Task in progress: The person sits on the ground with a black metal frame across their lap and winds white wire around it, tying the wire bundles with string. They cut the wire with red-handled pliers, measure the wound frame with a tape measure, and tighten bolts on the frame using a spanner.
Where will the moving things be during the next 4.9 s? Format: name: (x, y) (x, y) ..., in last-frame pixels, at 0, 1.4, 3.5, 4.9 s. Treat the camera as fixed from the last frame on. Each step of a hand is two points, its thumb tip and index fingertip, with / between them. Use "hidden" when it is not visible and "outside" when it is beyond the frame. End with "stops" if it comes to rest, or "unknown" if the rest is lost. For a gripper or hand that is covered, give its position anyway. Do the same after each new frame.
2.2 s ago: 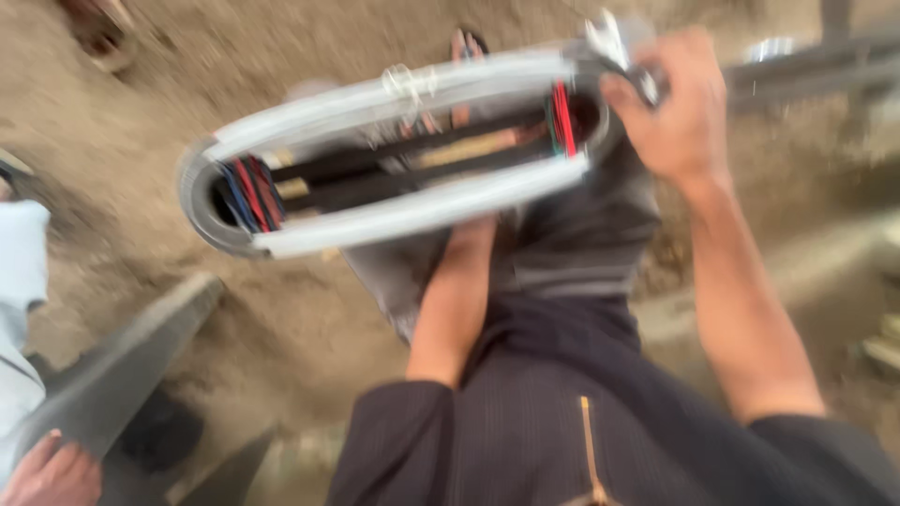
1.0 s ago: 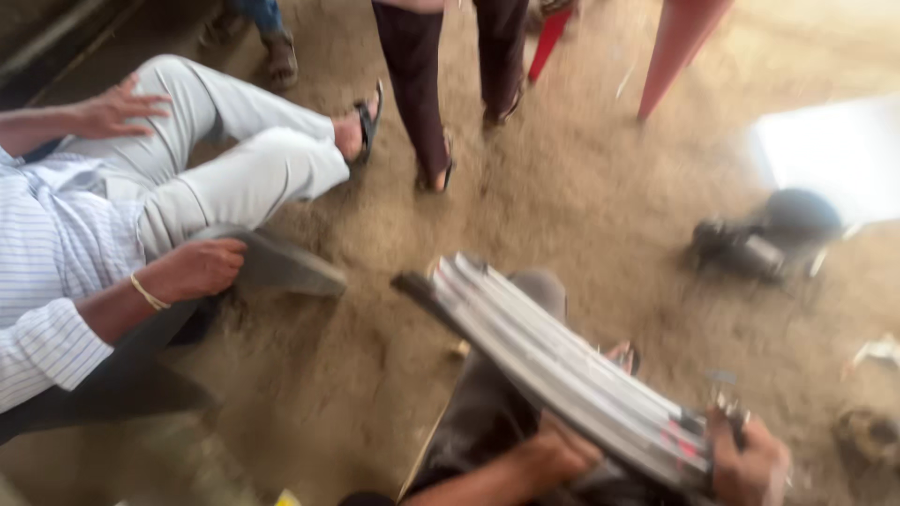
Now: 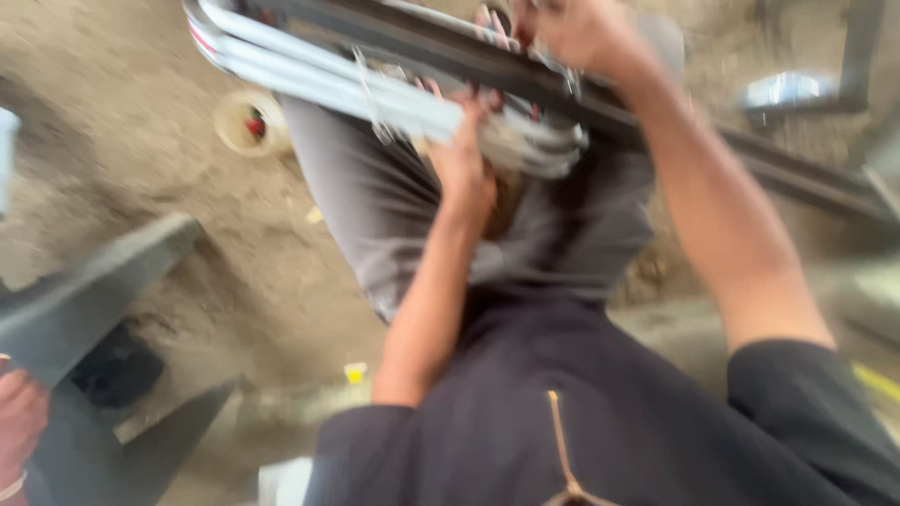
black metal frame wound with white wire: (520, 84) (468, 151) (456, 122) (465, 129)
silver open-ended spanner: hidden (481, 71) (659, 115) (648, 129)
left hand: (483, 102)/(448, 77) (490, 196)/(475, 182) (561, 132)/(563, 132) (556, 133)/(575, 111)
right hand: (515, 5)/(505, 16) (477, 90)/(477, 66) (649, 127)/(658, 115) (654, 142)/(637, 119)

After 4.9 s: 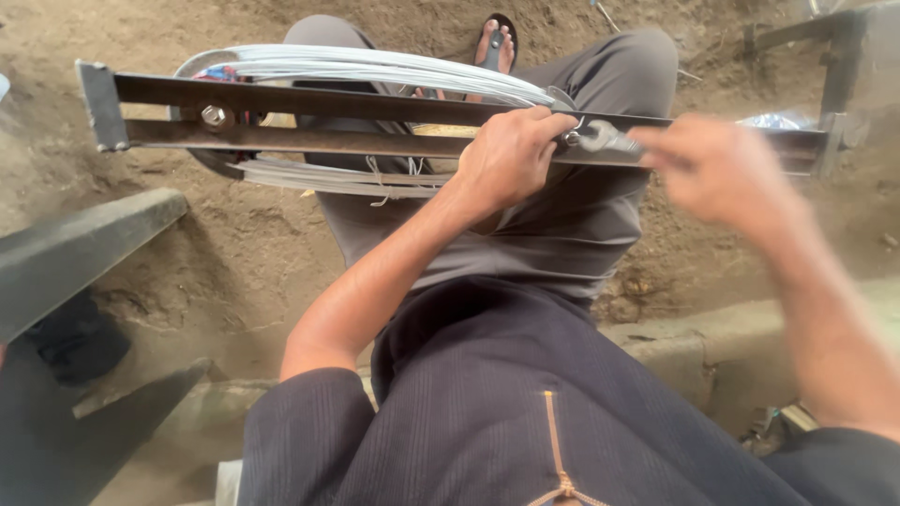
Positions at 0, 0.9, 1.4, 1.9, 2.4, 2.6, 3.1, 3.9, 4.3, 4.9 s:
silver open-ended spanner: (640, 146) (612, 180) (598, 197) (578, 191) (565, 203) (565, 203) (552, 192) (566, 211) (598, 197) (575, 209)
right hand: (645, 159)/(630, 136) (637, 141)/(613, 128) (592, 209)/(594, 179) (579, 203)/(584, 170) (557, 207)/(574, 185) (555, 201)/(571, 181) (542, 187)/(564, 178) (561, 204)/(571, 204) (586, 195)/(589, 201) (575, 211)/(569, 218)

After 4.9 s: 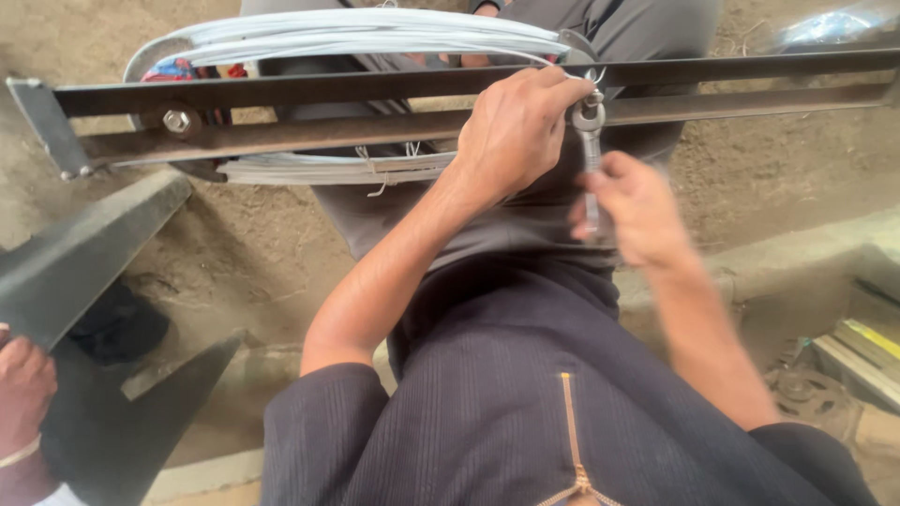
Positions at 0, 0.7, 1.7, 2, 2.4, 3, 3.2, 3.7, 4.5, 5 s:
black metal frame wound with white wire: (461, 104) (495, 81) (468, 97) (488, 104) (486, 105) (477, 100) (474, 99) (483, 98) (479, 90) (471, 88)
silver open-ended spanner: (592, 169) (648, 66) (642, 134) (576, 178) (551, 155) (646, 146) (601, 166) (660, 119) (591, 140) (596, 165)
left hand: (557, 107)/(586, 88) (567, 85)/(587, 68) (567, 98)/(586, 82) (563, 102)/(589, 83) (554, 107)/(592, 75) (568, 97)/(593, 81) (564, 105)/(591, 86) (571, 98)/(598, 82) (555, 91)/(593, 56) (559, 88)/(594, 58)
right hand: (592, 172)/(585, 178) (641, 59)/(636, 62) (650, 133)/(634, 154) (581, 173)/(567, 182) (551, 157)/(533, 160) (654, 148)/(639, 169) (602, 173)/(587, 175) (664, 124)/(649, 133) (590, 147)/(568, 153) (585, 167)/(578, 171)

